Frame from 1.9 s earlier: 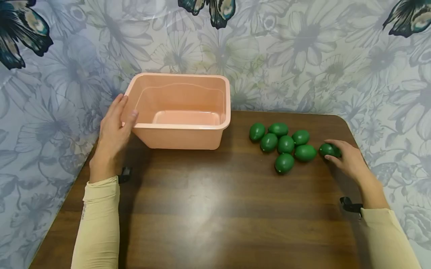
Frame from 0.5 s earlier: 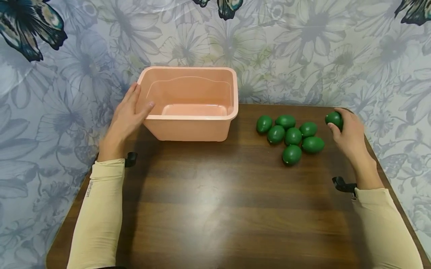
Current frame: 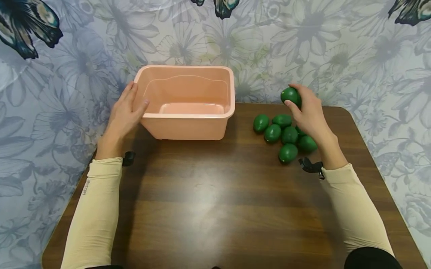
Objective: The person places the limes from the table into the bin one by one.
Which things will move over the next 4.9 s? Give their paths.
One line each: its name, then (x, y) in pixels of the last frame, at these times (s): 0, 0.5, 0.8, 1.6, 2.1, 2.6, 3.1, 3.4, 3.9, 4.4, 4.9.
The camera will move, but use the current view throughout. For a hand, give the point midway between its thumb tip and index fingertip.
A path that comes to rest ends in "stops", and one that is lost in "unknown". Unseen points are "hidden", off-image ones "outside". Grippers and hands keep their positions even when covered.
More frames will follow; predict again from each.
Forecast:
green lime: (291, 97) (254, 83) (238, 78) (221, 78) (177, 103) stops
right hand: (282, 93) (242, 78) (228, 74) (210, 74) (219, 75) (248, 93) (274, 104) (291, 109) (297, 122) (295, 126) (297, 127)

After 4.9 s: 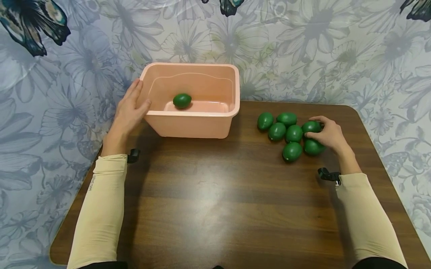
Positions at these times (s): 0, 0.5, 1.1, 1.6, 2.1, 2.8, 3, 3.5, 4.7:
green lime: (312, 128) (314, 122) (310, 110) (294, 97) (279, 82) (239, 70) (227, 72) (223, 84) (219, 103)
right hand: (302, 126) (306, 120) (302, 108) (286, 95) (272, 81) (231, 68) (221, 71) (220, 76) (275, 105)

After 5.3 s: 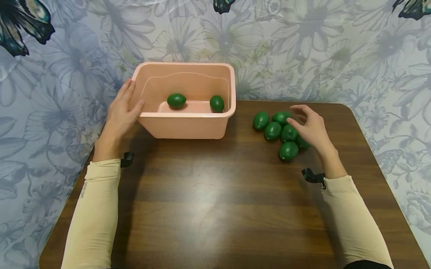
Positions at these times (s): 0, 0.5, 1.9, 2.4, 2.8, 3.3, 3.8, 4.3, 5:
green lime: (303, 142) (303, 142) (311, 134) (301, 119) (289, 104) (273, 91) (259, 81) (252, 79) (228, 72)
right hand: (284, 114) (296, 127) (300, 132) (291, 115) (279, 100) (263, 87) (249, 79) (241, 77) (217, 69)

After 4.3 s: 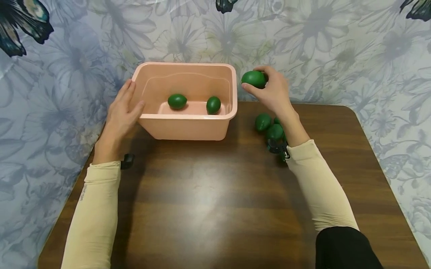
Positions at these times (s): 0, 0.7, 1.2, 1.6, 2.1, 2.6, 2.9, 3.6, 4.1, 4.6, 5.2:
green lime: (254, 80) (229, 72) (216, 114) hidden hidden hidden hidden hidden hidden hidden hidden
green lime: (277, 121) (277, 121) (277, 121) (277, 121) (277, 121) (283, 117) (283, 116) (279, 99) (269, 88) (250, 67) (228, 71)
right hand: (243, 77) (219, 69) (239, 77) (264, 100) (277, 110) (277, 118) (277, 117) (275, 100) (264, 88) (246, 68) (223, 68)

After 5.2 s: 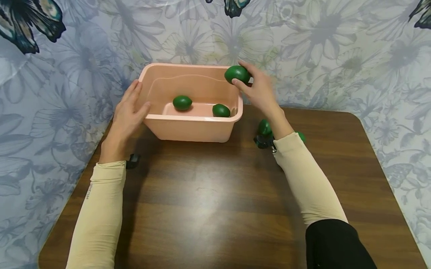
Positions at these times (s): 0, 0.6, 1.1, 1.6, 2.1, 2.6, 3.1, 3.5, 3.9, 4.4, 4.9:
green lime: (293, 158) (293, 158) (293, 158) (293, 158) (293, 158) (292, 163) (291, 172) (292, 167) (287, 154) (279, 123) (265, 101)
right hand: (230, 72) (245, 87) (271, 114) (292, 130) (295, 147) (290, 163) (279, 170) (280, 165) (277, 152) (270, 121) (256, 99)

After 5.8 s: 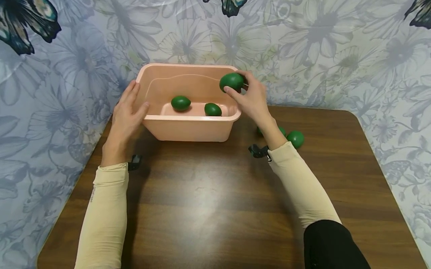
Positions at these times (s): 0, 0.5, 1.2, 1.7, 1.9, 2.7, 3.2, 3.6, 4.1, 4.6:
green lime: (232, 83) (222, 108) stops
green lime: (296, 139) (296, 139) (296, 139) (296, 139) (296, 139) (297, 143) (302, 137) (302, 124) (291, 110) (273, 91)
right hand: (226, 81) (242, 90) (271, 110) (288, 118) (289, 123) (285, 141) (289, 136) (288, 123) (280, 107) (262, 88)

